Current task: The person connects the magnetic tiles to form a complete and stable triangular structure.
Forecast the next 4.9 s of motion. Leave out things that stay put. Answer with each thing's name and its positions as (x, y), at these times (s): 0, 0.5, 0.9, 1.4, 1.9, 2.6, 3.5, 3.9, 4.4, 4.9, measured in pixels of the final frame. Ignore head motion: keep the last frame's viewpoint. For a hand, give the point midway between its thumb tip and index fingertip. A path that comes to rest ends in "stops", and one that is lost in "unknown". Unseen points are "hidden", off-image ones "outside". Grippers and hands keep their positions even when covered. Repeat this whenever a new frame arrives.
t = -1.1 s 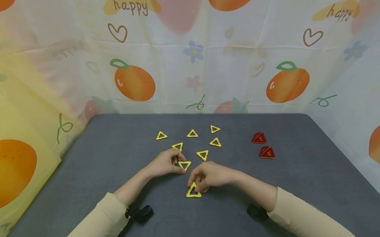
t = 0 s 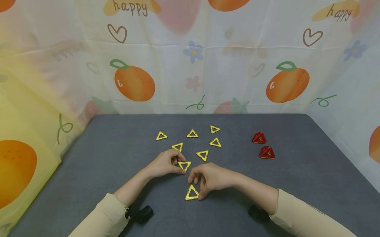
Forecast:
yellow and red triangular magnetic tile: (185, 166) (186, 166) (184, 170) (184, 185) (186, 187) stops
left hand: (183, 167) (184, 167) (182, 171) (182, 186) (184, 188) (184, 191) stops
right hand: (190, 191) (190, 191) (190, 191) (190, 191) (191, 191) (192, 190) (193, 189) (199, 165) (200, 152) (200, 155)

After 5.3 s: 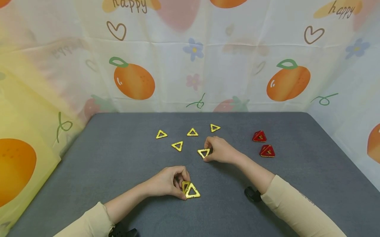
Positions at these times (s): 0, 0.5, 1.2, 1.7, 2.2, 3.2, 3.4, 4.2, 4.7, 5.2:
yellow and red triangular magnetic tile: (204, 153) (204, 153) (200, 176) (200, 182) (198, 184) (196, 187) (196, 187) stops
right hand: (201, 154) (200, 152) (199, 174) (198, 181) (196, 183) (193, 188) (192, 188) (193, 188) (193, 188) (193, 178)

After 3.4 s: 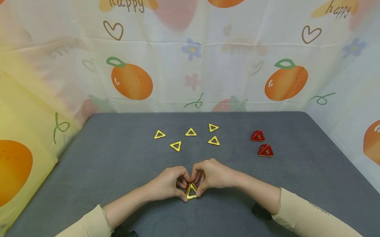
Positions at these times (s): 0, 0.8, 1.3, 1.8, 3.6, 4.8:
right hand: (191, 188) (191, 188) (192, 188) (191, 178) (209, 139) (207, 145)

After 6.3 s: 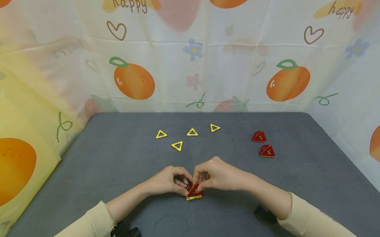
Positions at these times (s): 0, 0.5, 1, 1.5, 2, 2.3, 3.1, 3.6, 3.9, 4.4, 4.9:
yellow and red triangular magnetic tile: (194, 196) (194, 197) (195, 197) (194, 197) (195, 197) (194, 197) (200, 179) (221, 148) (232, 137) (241, 134) (242, 138)
yellow and red triangular magnetic tile: (190, 188) (190, 188) (190, 188) (191, 188) (192, 189) (192, 189) (198, 171) (218, 143) (229, 133) (239, 130) (239, 134)
yellow and red triangular magnetic tile: (199, 191) (198, 190) (197, 189) (197, 188) (197, 188) (197, 188) (203, 171) (223, 142) (234, 132) (244, 129) (244, 134)
yellow and red triangular magnetic tile: (194, 190) (194, 193) (194, 193) (194, 194) (195, 194) (195, 194) (200, 175) (221, 145) (232, 135) (242, 132) (242, 136)
left hand: (188, 187) (188, 188) (188, 187) (188, 192) (189, 193) (189, 193) (196, 174) (214, 146) (226, 135) (234, 132) (234, 135)
right hand: (192, 188) (192, 192) (193, 189) (194, 193) (195, 193) (195, 193) (200, 175) (219, 144) (230, 133) (240, 129) (240, 134)

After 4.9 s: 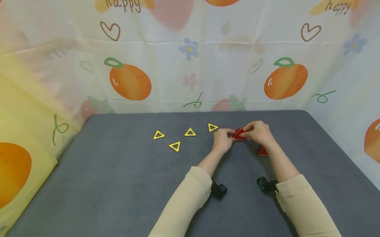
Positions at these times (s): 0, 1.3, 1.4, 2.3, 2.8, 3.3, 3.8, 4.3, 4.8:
yellow and red triangular magnetic tile: (159, 135) (159, 135) (159, 135) (159, 135) (159, 135) (159, 135) (158, 135) (155, 134) (194, 154)
left hand: (231, 135) (222, 129) (216, 126) (151, 128) (154, 132) (155, 132) (155, 133) (154, 130) (191, 150)
right hand: (238, 133) (234, 126) (231, 124) (205, 121) (206, 123) (207, 127) stops

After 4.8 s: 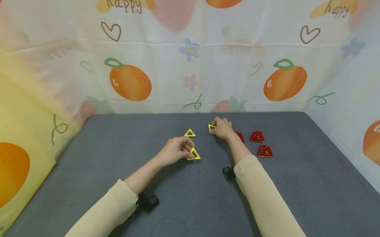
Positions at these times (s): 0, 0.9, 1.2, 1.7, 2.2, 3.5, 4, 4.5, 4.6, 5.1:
yellow and red triangular magnetic tile: (194, 155) (211, 181) stops
yellow and red triangular magnetic tile: (212, 128) (212, 128) (212, 128) (213, 128) (212, 127) (214, 166) (218, 177) stops
left hand: (191, 151) (208, 179) (208, 180) (206, 180) stops
right hand: (207, 128) (207, 128) (207, 128) (207, 128) (208, 128) (210, 163) (213, 175) (210, 180) stops

